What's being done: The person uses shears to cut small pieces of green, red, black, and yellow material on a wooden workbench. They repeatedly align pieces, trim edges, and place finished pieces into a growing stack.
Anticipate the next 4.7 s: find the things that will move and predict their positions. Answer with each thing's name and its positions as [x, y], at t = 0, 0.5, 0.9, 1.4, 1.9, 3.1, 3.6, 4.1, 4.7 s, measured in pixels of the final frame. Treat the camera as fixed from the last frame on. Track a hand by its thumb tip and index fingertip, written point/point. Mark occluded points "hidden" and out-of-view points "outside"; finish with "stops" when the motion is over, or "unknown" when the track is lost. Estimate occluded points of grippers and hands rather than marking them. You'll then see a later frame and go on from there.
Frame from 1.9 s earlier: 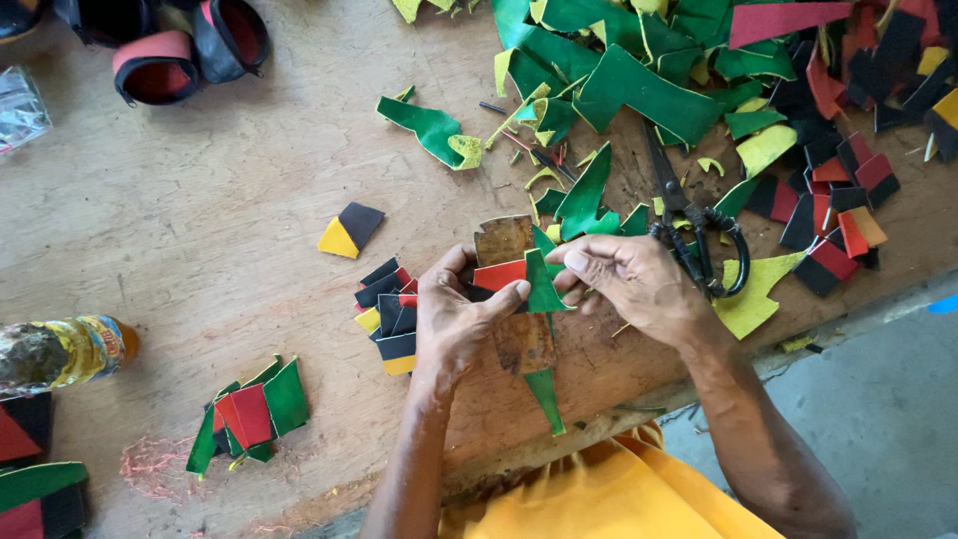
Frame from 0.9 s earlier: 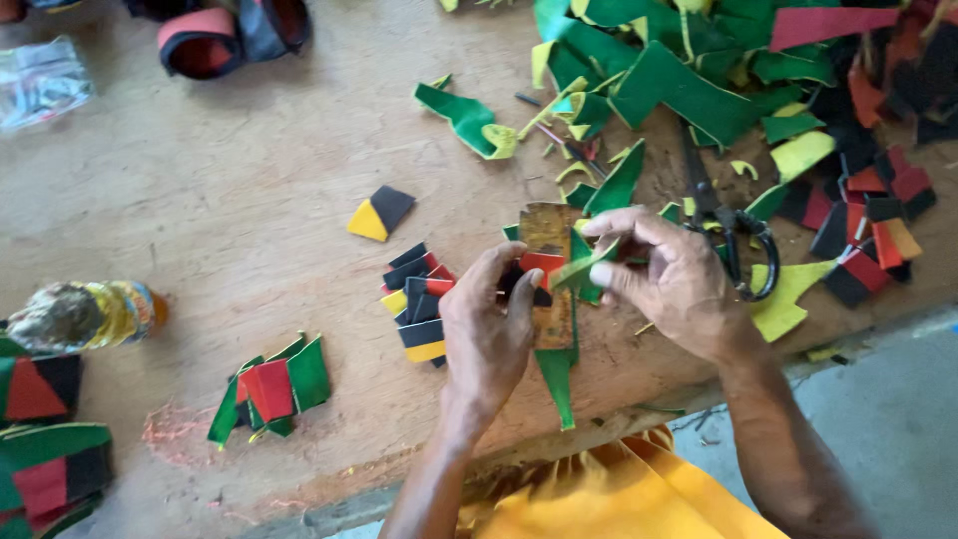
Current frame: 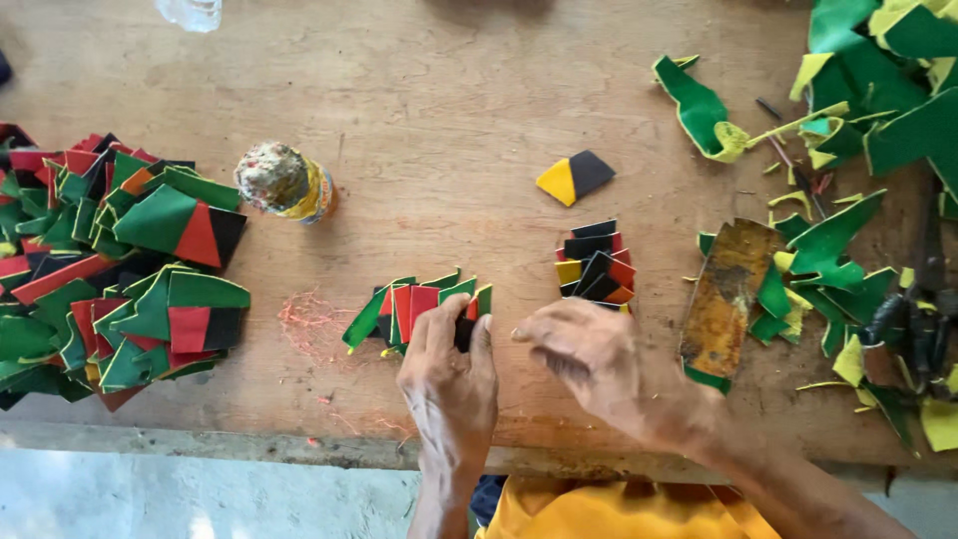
rusty metal template plate: [726, 296] [726, 296] [726, 296] [726, 296] [726, 296] [756, 286] [757, 284] [702, 215] [673, 201]
red and black patch: [467, 314] [439, 312] [442, 300] stops
orange-yellow and black patch: [597, 307] [597, 307] [597, 307] [669, 340] [744, 312] [731, 294] [730, 292] [683, 225] [653, 219]
long tapered green strip: [707, 379] [707, 379] [707, 379] [707, 379] [707, 379] [707, 379] [707, 379] [707, 379] [737, 386]
left hand: [483, 319]/[462, 292] [464, 325]/[441, 285] [572, 328]/[543, 286] [646, 336]/[651, 314] [735, 320]/[727, 260] [718, 299]/[711, 263] [735, 300]/[725, 273] [685, 234]/[674, 204] [653, 222]/[635, 194]
right hand: [535, 359]/[516, 334] [520, 386]/[469, 327] [682, 303]/[659, 279] [725, 344]/[722, 304] [770, 319]/[778, 302] [767, 311]/[792, 271] [769, 305]/[790, 271] [850, 321]/[871, 289] [725, 377]/[755, 346]

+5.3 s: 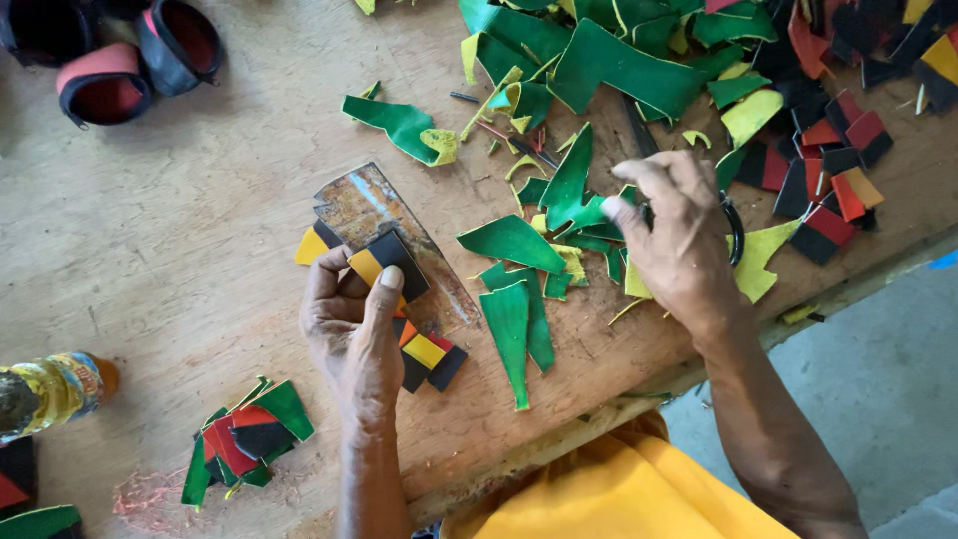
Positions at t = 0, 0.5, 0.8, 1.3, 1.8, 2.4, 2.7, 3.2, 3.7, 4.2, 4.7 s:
rusty metal template plate: [395, 247] [450, 269] [456, 264] [454, 262] [460, 263] [462, 261] [456, 263] [454, 268] [440, 270] [469, 282] [486, 293]
orange-yellow and black patch: [388, 266] [436, 284] [442, 279] [442, 276] [447, 273] [452, 273] [446, 274] [447, 280] [429, 286] [456, 290] [471, 301]
green forked piece: [570, 187] [570, 187] [570, 187] [606, 155] [539, 241] [502, 259] [492, 264] [494, 270] [486, 272] [510, 287] [523, 298]
small green triangular piece with yellow back: hidden [646, 197] [644, 187] [506, 226] stops
left hand: [390, 273]/[360, 255] [442, 292]/[416, 267] [445, 286]/[424, 262] [446, 283]/[424, 261] [450, 283]/[437, 250] [461, 282]/[449, 248] [465, 282]/[444, 256] [471, 285]/[447, 262] [461, 284]/[439, 251] [483, 296]/[469, 276] [502, 305]/[490, 272]
right hand: [610, 207]/[621, 169] [631, 207]/[639, 195] [643, 197]/[628, 172] [617, 187]/[623, 153] [563, 259]/[565, 177] [527, 271]/[516, 207] [516, 278]/[506, 217] [488, 263]/[496, 240] [523, 247]/[498, 230] [524, 281]/[515, 250] [513, 281]/[520, 264]

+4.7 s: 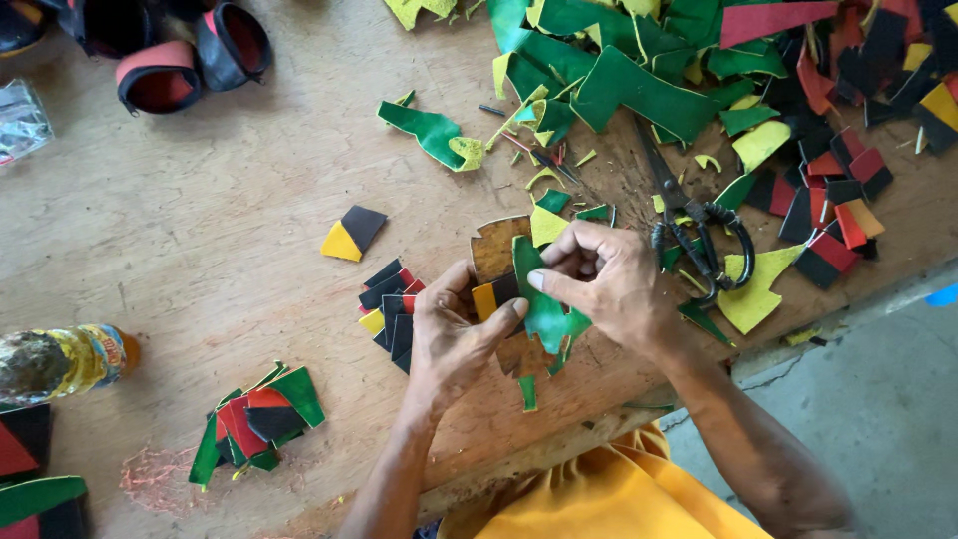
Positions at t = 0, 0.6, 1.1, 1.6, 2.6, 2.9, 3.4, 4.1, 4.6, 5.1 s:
rusty metal template plate: [512, 290] [502, 283] [508, 282] [512, 291] [516, 278] [511, 302] [521, 312] [534, 273] [537, 233] [536, 271]
orange-yellow and black patch: [497, 296] [488, 291] [493, 288] [496, 294] [495, 268] [498, 267] [508, 280] [515, 264] [518, 262] [491, 272]
green forked piece: [545, 299] [533, 289] [537, 288] [546, 302] [543, 296] [545, 306] [549, 330] [554, 303] [559, 287] [611, 283]
black metal shears: [684, 213] [684, 213] [684, 213] [684, 213] [720, 232] [657, 298] [627, 319] [668, 214] [690, 205] [690, 205]
large green L-shaped piece with yellow back: [638, 94] [638, 94] [638, 94] [638, 94] [627, 61] [542, 84] stops
left hand: [526, 302]/[517, 270] [517, 294]/[506, 256] [522, 294]/[510, 282] [526, 301]/[521, 280] [532, 289]/[526, 209] [537, 297]/[544, 207] [550, 320]/[564, 222] [542, 285]/[521, 239] [538, 279]/[504, 242] [487, 285]/[482, 263]
right hand: [537, 281]/[545, 266] [552, 309]/[548, 277] [542, 300]/[546, 284] [559, 286]/[560, 272] [697, 279]/[718, 261] [661, 343]/[664, 293] [647, 366]/[645, 288] [673, 267]/[702, 253] [561, 321]/[583, 272] [620, 302]/[626, 270]

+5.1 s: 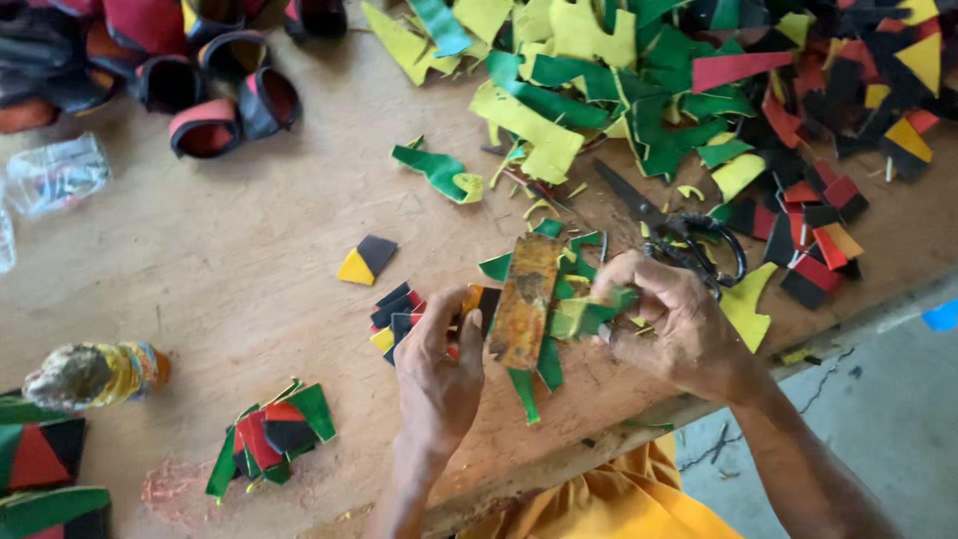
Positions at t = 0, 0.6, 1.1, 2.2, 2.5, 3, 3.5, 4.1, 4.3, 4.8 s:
rusty metal template plate: [524, 302] [524, 302] [524, 302] [520, 314] [529, 311] [502, 368] stops
orange-yellow and black patch: [481, 304] [315, 430] [312, 445] stops
green forked piece: [590, 313] [386, 395] [310, 437] [317, 418] stops
lemon-yellow and black patch: [437, 379] [437, 379] [437, 379] [437, 379] [437, 379] [425, 371] [424, 366] [431, 356] [456, 359] [501, 336]
large green L-shaped piece with yellow back: [528, 130] [528, 130] [528, 130] [528, 130] [528, 130] [528, 130] [531, 181] [552, 170] stops
left hand: [474, 316]/[469, 296] [313, 451]/[274, 422] [273, 467]/[203, 457] [461, 407]/[427, 358] [439, 395]/[415, 345] [433, 391]/[411, 355] [421, 374]/[409, 348] [422, 369]/[399, 345] [446, 373]/[428, 350] [498, 395]/[457, 354]
right hand: [596, 331]/[599, 300] [376, 396]/[349, 381] [306, 447]/[265, 411] [521, 338]/[512, 248] [532, 340]/[529, 235] [539, 233]/[540, 205] [587, 228]/[588, 206] [566, 260]/[564, 241] [515, 323]/[501, 297] [529, 322]/[514, 304]

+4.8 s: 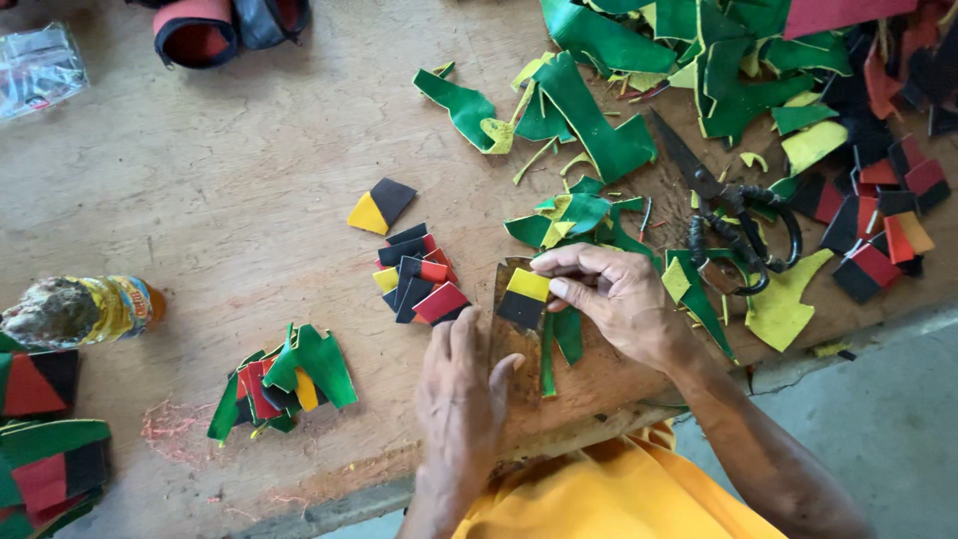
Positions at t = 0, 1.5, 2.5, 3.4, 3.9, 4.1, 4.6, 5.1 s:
rusty metal template plate: [516, 332] [532, 294] [481, 277] [505, 291] [509, 251] [510, 252] [506, 247] [495, 241]
lemon-yellow and black patch: [524, 298] [518, 300] [475, 285] [500, 295] [502, 260] [504, 262] [499, 259] [492, 253]
green wing-shaped piece: [531, 231] [531, 231] [531, 231] [531, 231] [597, 210] [593, 231] [611, 268] [634, 229]
left hand: [510, 358]/[472, 311] [508, 306]/[499, 285] [449, 289]/[448, 263] [479, 292]/[482, 271] [492, 264]/[485, 240] [500, 260]/[480, 233] [497, 262]/[479, 239] [486, 253]/[464, 233]
right hand: [553, 285]/[537, 264] [560, 285]/[556, 254] [608, 238]/[614, 207] [630, 218]/[647, 178] [591, 234]/[605, 175] [575, 245]/[583, 219] [624, 262]/[618, 244] [571, 300]/[567, 272]

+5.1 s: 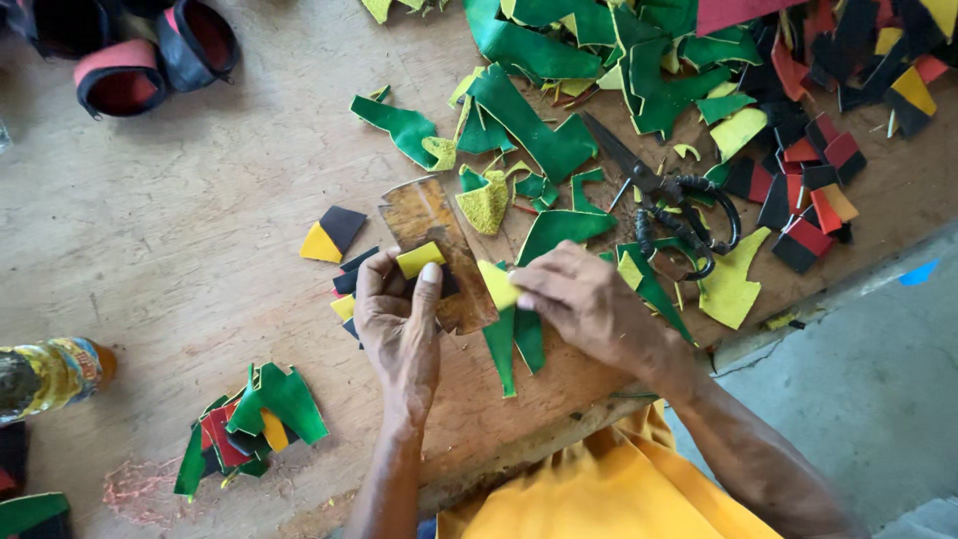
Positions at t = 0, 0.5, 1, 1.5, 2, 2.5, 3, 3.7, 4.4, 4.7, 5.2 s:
rusty metal template plate: [439, 256] [460, 265] [462, 270] [475, 273] [486, 277] [491, 284] [483, 289] [471, 287] [490, 288] [487, 294] [479, 295]
lemon-yellow and black patch: [427, 271] [441, 280] [445, 285] [459, 285] [470, 291] [475, 295] [471, 300] [459, 296] [478, 291] [475, 296] [465, 294]
green wing-shaped piece: [561, 231] [561, 231] [554, 241] [575, 262] [544, 268] [535, 302] [518, 306] [495, 289] [514, 280] [510, 289] [525, 278]
small green triangular piece with yellow back: [500, 284] [546, 263] [534, 316] [534, 316] hidden hidden hidden hidden hidden hidden hidden
left hand: [430, 270]/[406, 252] [441, 280]/[424, 256] [449, 285]/[433, 262] [464, 288]/[451, 260] [476, 292]/[466, 261] [483, 298]/[473, 268] [490, 301]/[475, 279] [478, 292]/[464, 272] [484, 295]/[478, 268] [486, 297]/[479, 277] [482, 295]/[471, 272]
right hand: [521, 304]/[512, 277] [565, 247]/[554, 235] [586, 237]/[587, 198] [585, 237]/[595, 193] [557, 259]/[565, 199] [531, 279]/[532, 237] [506, 281]/[510, 250] [513, 290]/[506, 262] [539, 282]/[529, 253] [531, 291]/[521, 264] [548, 290]/[547, 264]

